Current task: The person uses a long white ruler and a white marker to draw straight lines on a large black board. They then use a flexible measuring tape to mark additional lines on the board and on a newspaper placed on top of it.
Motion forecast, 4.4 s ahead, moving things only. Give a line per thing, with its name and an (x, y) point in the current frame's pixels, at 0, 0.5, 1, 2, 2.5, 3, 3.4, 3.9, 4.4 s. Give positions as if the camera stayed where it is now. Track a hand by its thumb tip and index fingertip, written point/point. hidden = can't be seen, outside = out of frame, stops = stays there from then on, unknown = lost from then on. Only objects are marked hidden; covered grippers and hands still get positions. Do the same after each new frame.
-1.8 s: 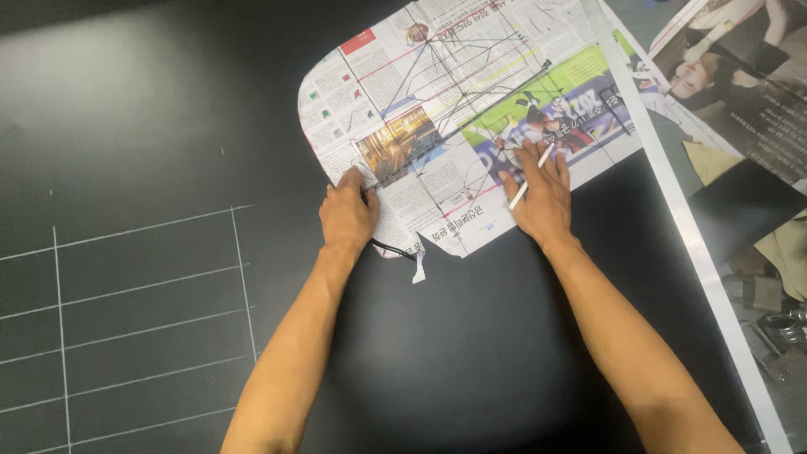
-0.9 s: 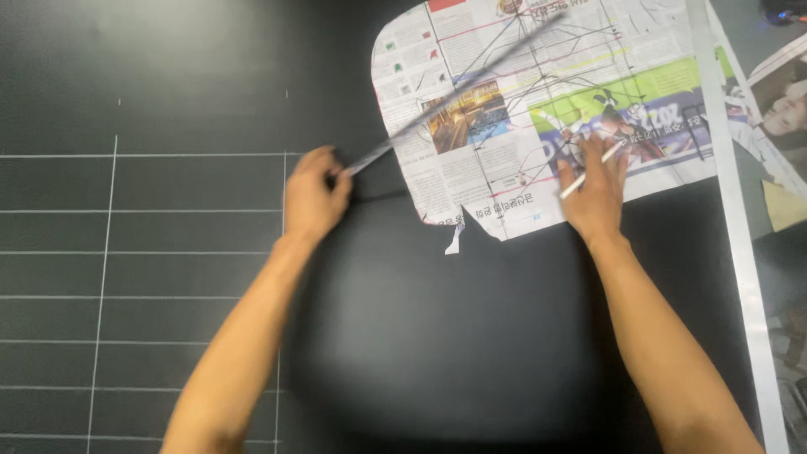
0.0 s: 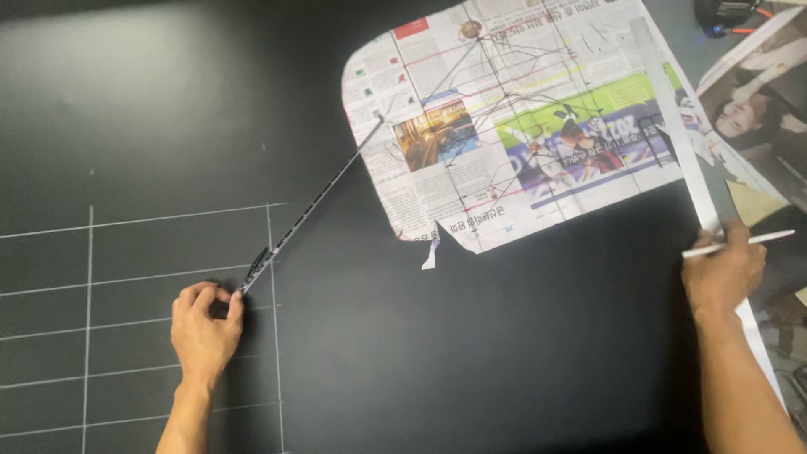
newspaper pattern piece: (517, 120) (517, 120) (517, 120) (517, 120) (496, 127) (463, 153) (372, 130) (387, 165) (387, 165)
measuring tape: (300, 217) (299, 219) (299, 207) (296, 212) (290, 214) (308, 232) (328, 257) (369, 275) (366, 258)
white marker: (739, 242) (745, 240) (767, 268) (586, 210) (576, 152) (503, 92) (509, 118) (513, 220) (540, 270)
long white metal ruler: (706, 212) (694, 198) (702, 151) (709, 178) stops
left hand: (237, 297)/(225, 302) (235, 292)/(224, 296) (238, 288)/(227, 293) (234, 290)/(223, 297) (228, 295)/(217, 303) (233, 306)/(220, 311) (242, 321)/(228, 324) (259, 290)/(246, 286) (250, 284)/(243, 277)
right hand: (707, 243)/(719, 232) (711, 236)/(727, 231) (728, 271)/(732, 257) (550, 210)/(578, 184) (549, 145)/(553, 149) (448, 87)/(440, 80) (470, 140)/(472, 133) (495, 226)/(492, 214) (515, 268)/(514, 252)

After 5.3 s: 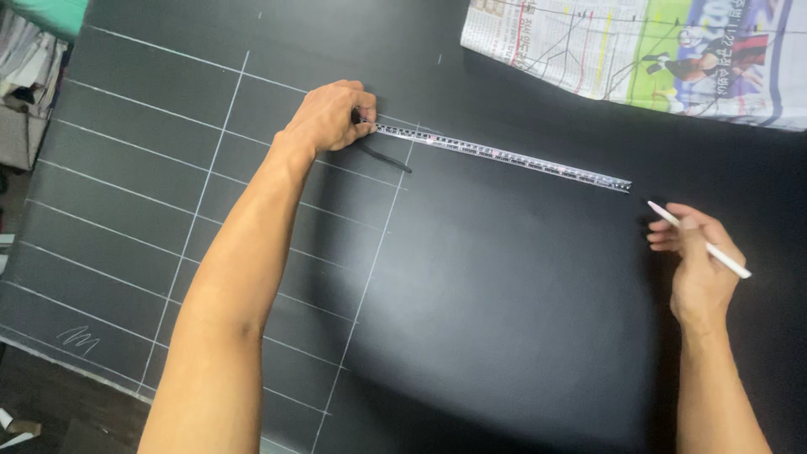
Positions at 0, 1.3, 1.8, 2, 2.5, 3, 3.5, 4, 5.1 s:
measuring tape: (492, 153) (462, 116) (503, 149) (624, 166) (678, 174) (684, 173) (657, 180) (646, 179) (655, 181)
white marker: (699, 240) (672, 189) (746, 278) outside (804, 322) outside outside outside outside
left hand: (369, 129)/(366, 120) (339, 100)/(339, 91) (389, 127)/(386, 118) (480, 140)/(481, 137) (532, 139)/(533, 136) (536, 137)/(535, 134) (525, 146)/(525, 141) (522, 151)/(521, 147) (531, 158)/(527, 152)
right hand: (692, 217)/(669, 213) (643, 177)/(639, 170) (736, 252)/(735, 238) (803, 282)/(802, 269) outside/(805, 285) outside outside (800, 245)/(795, 237) outside/(800, 227)

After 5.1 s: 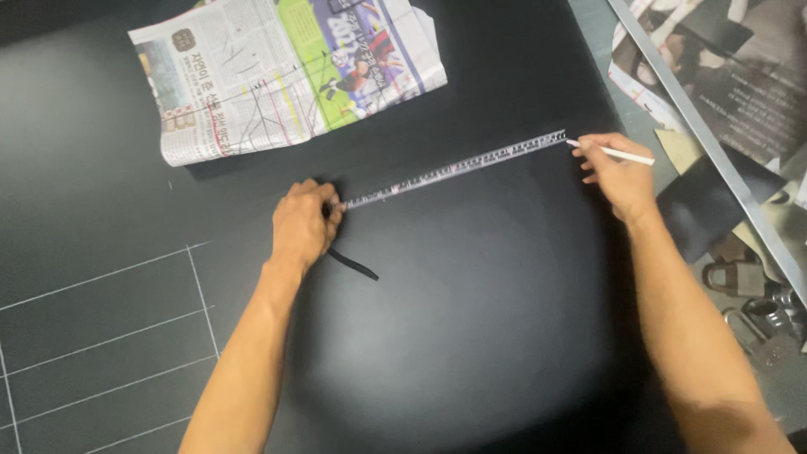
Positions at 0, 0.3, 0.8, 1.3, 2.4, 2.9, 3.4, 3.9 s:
newspaper pattern piece: (288, 73) (288, 73) outside outside (519, 202) (502, 193) (430, 203) (426, 202)
measuring tape: (446, 172) (391, 156) (174, 242) (224, 204) (414, 197) (412, 207) (433, 255) (397, 250)
white marker: (610, 151) (634, 75) outside outside (535, 212) (452, 263) (452, 206) (484, 199)
left hand: (339, 208)/(332, 206) (314, 261)/(303, 268) (256, 313)/(254, 323) (268, 320)/(269, 327) (401, 297)/(403, 307) (401, 307)/(405, 316) (410, 348)/(406, 359) (346, 336)/(345, 329)
right hand: (593, 142)/(586, 140) (612, 44)/(605, 31) outside outside (512, 217)/(515, 196) (433, 271)/(429, 245) (438, 216)/(437, 186) (459, 191)/(457, 167)

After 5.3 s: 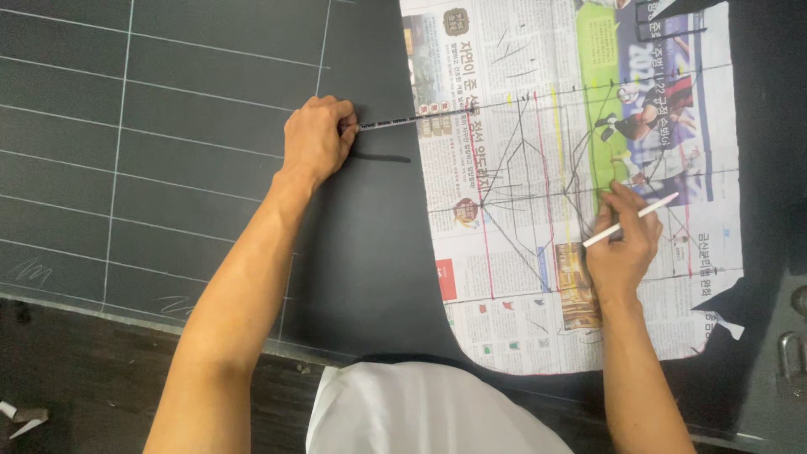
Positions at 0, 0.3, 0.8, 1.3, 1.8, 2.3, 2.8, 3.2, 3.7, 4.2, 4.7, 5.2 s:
measuring tape: (406, 121) (407, 124) (467, 135) (502, 127) (528, 127) (535, 124) (547, 123) (549, 123) (549, 125) stops
white marker: (630, 219) (630, 221) (544, 137) (626, 111) (690, 99) (696, 99) (678, 168) (680, 182) (688, 189) (690, 188) (694, 192) (688, 174)
left hand: (351, 129)/(349, 128) (357, 135)/(352, 136) (426, 141)/(424, 139) (431, 140)/(429, 131) (429, 141)/(426, 143) (427, 142)/(425, 144) (434, 142)/(432, 143) (434, 139)/(433, 140) (433, 141)/(433, 145) (435, 144)/(434, 147) (438, 142)/(439, 142) (442, 146)/(438, 146)
right hand: (603, 214)/(602, 198) (603, 214)/(604, 196) (517, 147)/(516, 132) (590, 123)/(590, 113) (653, 111)/(648, 102) (661, 107)/(662, 90) (654, 164)/(658, 148) (659, 172)/(672, 154) (666, 179)/(680, 160) (665, 180)/(677, 160) (670, 184)/(682, 164) (665, 169)/(676, 151)

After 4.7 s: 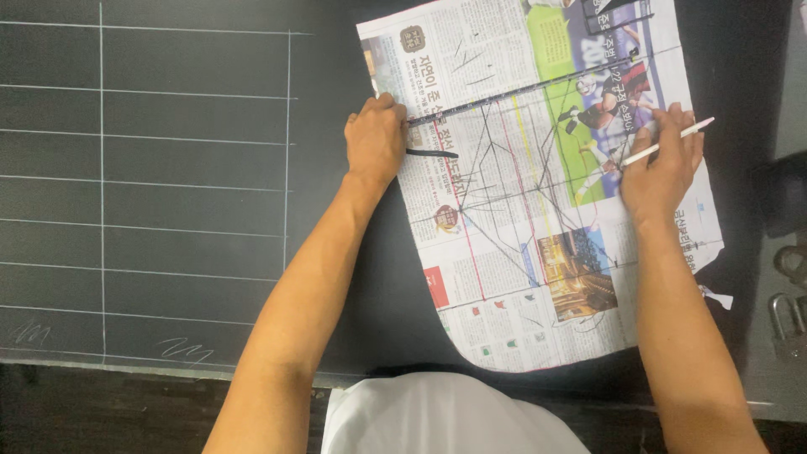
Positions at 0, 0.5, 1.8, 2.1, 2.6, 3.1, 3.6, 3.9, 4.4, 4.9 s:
measuring tape: (512, 92) (510, 98) (530, 89) (528, 87) (529, 90) (530, 90) (531, 88) (532, 87) (533, 93) (582, 90)
white marker: (668, 141) (660, 124) (648, 103) (649, 99) (647, 104) (650, 102) (653, 98) (654, 96) (649, 110) (647, 118)
left hand: (401, 124)/(402, 124) (403, 127)/(400, 128) (413, 122)/(410, 124) (412, 121)/(409, 124) (413, 124)/(411, 127) (415, 120)/(413, 124) (415, 121)/(414, 123) (416, 121)/(414, 123) (426, 123)/(425, 122) (476, 110)/(472, 111)
right hand: (643, 137)/(652, 115) (635, 122)/(644, 102) (625, 101)/(628, 84) (626, 97)/(629, 80) (622, 101)/(627, 84) (625, 102)/(630, 87) (628, 98)/(632, 83) (629, 96)/(633, 81) (628, 106)/(635, 87) (627, 115)/(632, 96)

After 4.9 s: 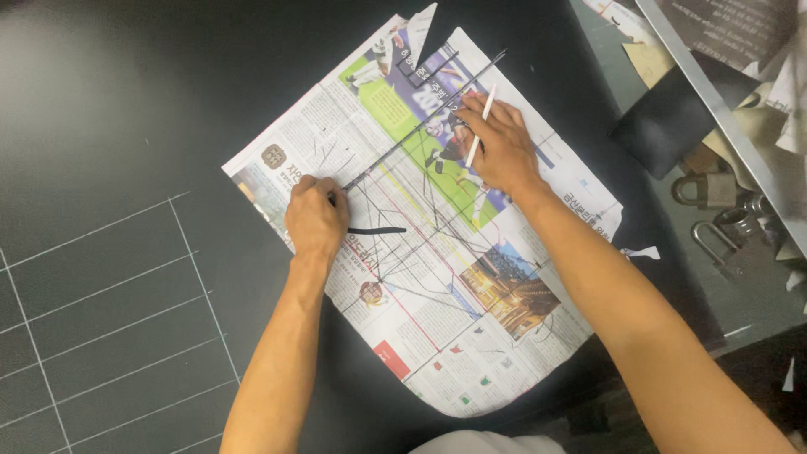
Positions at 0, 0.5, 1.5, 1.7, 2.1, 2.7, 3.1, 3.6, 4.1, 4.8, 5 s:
measuring tape: (416, 130) (424, 122) (397, 184) (360, 293) outside outside outside outside stops
white marker: (480, 126) (477, 127) (464, 118) (450, 117) (378, 137) (229, 419) (239, 432) (240, 440) (229, 431) (253, 424) (254, 426)
left hand: (337, 191)/(336, 193) (350, 187)/(349, 188) (354, 287)/(350, 290) (338, 385)/(336, 377) outside outside outside outside stops
right hand: (462, 132)/(459, 115) (461, 132)/(455, 115) (445, 126)/(444, 107) (431, 128)/(430, 108) (365, 141)/(354, 125) (237, 435)/(217, 434) outside/(235, 451) outside (214, 442)/(223, 437) (250, 438)/(250, 434) (251, 439)/(250, 436)

